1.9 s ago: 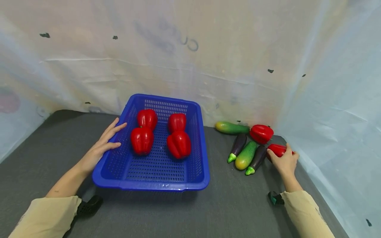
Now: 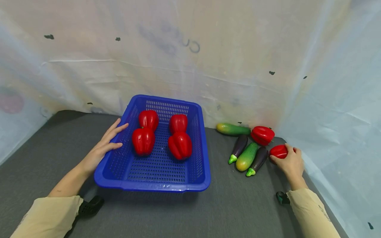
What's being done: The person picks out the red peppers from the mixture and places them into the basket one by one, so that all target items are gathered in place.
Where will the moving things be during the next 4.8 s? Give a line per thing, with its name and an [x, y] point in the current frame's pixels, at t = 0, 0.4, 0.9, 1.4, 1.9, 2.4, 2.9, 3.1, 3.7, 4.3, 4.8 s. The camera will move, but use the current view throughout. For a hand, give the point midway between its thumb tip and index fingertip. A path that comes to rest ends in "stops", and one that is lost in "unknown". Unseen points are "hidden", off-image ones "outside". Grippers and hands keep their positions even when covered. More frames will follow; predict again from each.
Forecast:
red bell pepper: [281, 153] [282, 150] [285, 140] [282, 137] [273, 134] [262, 133] [252, 132] [250, 132] [237, 132] [227, 133] [218, 136]
right hand: [277, 151] [278, 148] [280, 140] [276, 138] [266, 136] [257, 136] [247, 137] [244, 137] [232, 137] [222, 138] [214, 142]

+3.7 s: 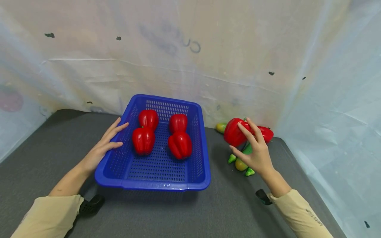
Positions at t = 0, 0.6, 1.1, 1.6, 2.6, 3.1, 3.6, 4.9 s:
red bell pepper: [237, 132] [227, 133] [218, 136] [206, 140] [181, 139] [167, 142] [157, 147] [139, 164]
right hand: [232, 137] [223, 138] [215, 142] [200, 147] [176, 146] [163, 149] [151, 153] [131, 168]

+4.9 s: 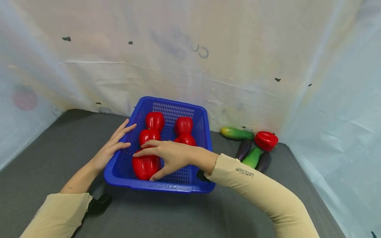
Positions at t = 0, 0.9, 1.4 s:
right hand: [139, 168] [136, 162] [142, 149]

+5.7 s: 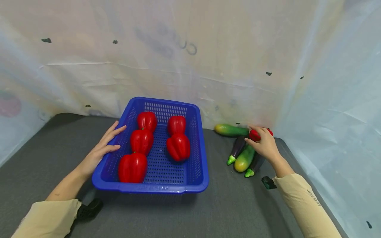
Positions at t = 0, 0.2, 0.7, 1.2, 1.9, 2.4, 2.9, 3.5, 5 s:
red bell pepper: [261, 136] [261, 135] [260, 134] [260, 135] [261, 134] [261, 133] [260, 131] [259, 129] [252, 121]
right hand: [245, 133] [247, 134] [251, 134] [255, 134] stops

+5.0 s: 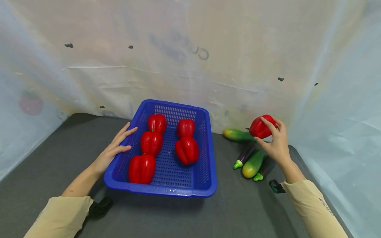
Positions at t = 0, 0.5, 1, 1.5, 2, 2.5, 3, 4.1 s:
red bell pepper: [263, 127] [252, 126] [243, 126] [237, 127] [226, 130] [217, 135] [205, 145] [192, 164]
right hand: [256, 129] [245, 130] [237, 131] [230, 133] [221, 137] [212, 143] [200, 154] [186, 173]

